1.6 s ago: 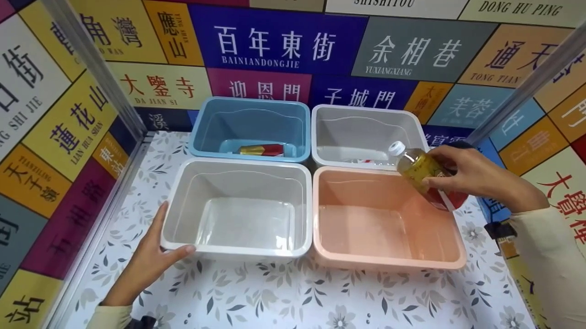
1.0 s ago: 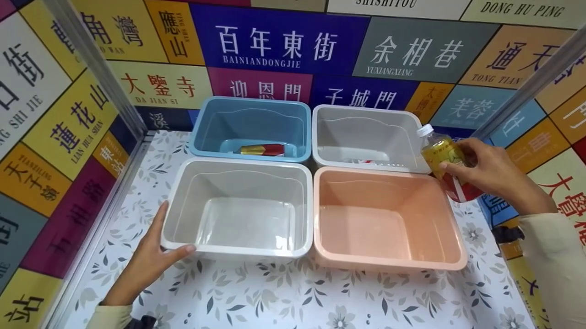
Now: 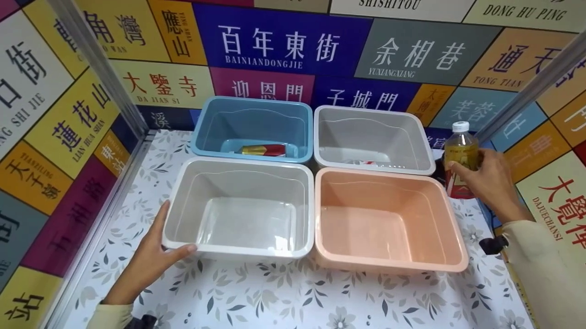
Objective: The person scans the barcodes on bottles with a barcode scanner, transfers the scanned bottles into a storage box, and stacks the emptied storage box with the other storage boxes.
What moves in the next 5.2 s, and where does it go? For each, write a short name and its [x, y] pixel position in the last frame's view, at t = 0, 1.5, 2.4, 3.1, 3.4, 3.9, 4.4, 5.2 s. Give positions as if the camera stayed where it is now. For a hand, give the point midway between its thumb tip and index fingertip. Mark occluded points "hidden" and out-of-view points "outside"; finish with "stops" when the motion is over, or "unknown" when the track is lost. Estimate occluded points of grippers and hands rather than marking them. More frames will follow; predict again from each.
tea bottle with yellow and red label and white cap: [461, 162] [463, 172] [470, 168] [470, 153] [465, 146] [454, 139] [444, 133] [422, 125]
right hand: [468, 153] [467, 164] [482, 158] [479, 141] [475, 135] [462, 129] [446, 124] [423, 116]

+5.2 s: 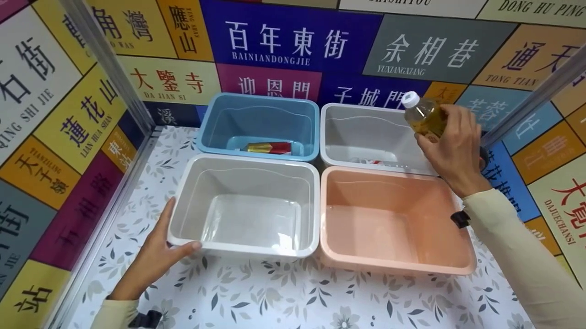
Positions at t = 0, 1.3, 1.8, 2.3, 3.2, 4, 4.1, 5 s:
tea bottle with yellow and red label and white cap: [432, 124] [376, 123] [356, 125] [337, 131] [312, 133] [298, 128] [294, 127] [272, 126]
right hand: [433, 115] [382, 120] [364, 122] [344, 129] [319, 132] [303, 126] [301, 126] [278, 123]

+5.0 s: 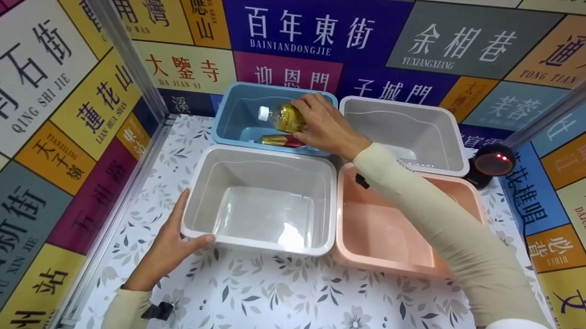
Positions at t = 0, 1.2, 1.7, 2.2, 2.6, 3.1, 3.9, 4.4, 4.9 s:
tea bottle with yellow and red label and white cap: [290, 119] [287, 131] [288, 134] [277, 135] stops
right hand: [297, 116] [291, 129] [294, 131] [302, 130] [315, 132] [333, 137] [356, 150] [367, 161] [384, 170]

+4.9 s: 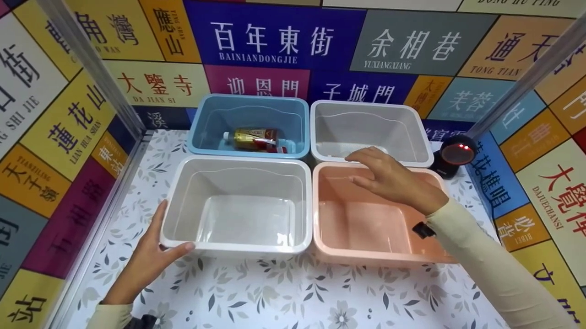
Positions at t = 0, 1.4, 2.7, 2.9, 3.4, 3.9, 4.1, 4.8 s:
left hand: [185, 215] [185, 215] [184, 215] [183, 215] [184, 217] [183, 213] [182, 208] [198, 205]
right hand: [352, 166] [405, 182] [441, 200] [445, 203] [452, 207] stops

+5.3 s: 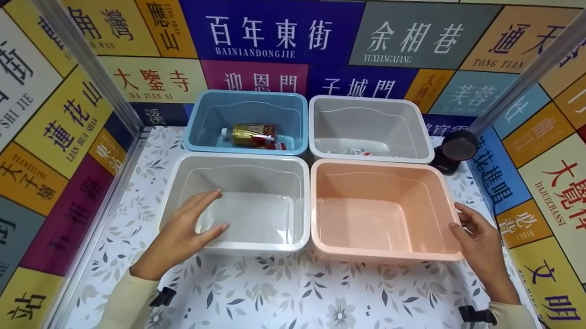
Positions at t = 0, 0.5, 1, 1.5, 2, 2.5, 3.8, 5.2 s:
pink plastic storage box: [384, 210] [385, 211] [389, 212] [393, 213] [396, 214] [401, 214] [406, 216] [409, 217]
left hand: [230, 204] [249, 205] [272, 203] [293, 202] [320, 208] [339, 216] [356, 223] [355, 223]
right hand: [457, 209] [460, 210] [464, 212] [469, 213] [472, 214] [478, 215] [483, 217] [483, 228]

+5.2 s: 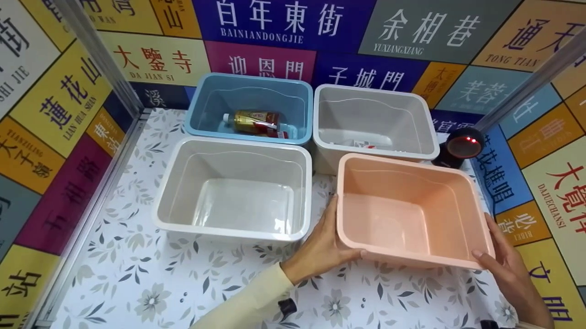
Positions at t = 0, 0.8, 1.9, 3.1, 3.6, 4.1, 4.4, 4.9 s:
pink plastic storage box: [410, 212] [410, 212] [411, 213] [430, 204] [432, 197] [430, 190] [430, 185] [427, 179]
left hand: [356, 216] [356, 213] [356, 213] [362, 202] [360, 188] [355, 180] [354, 174] [348, 169]
right hand: [484, 226] [481, 229] [481, 235] [511, 238] [518, 230] [520, 225] [522, 220] [521, 214]

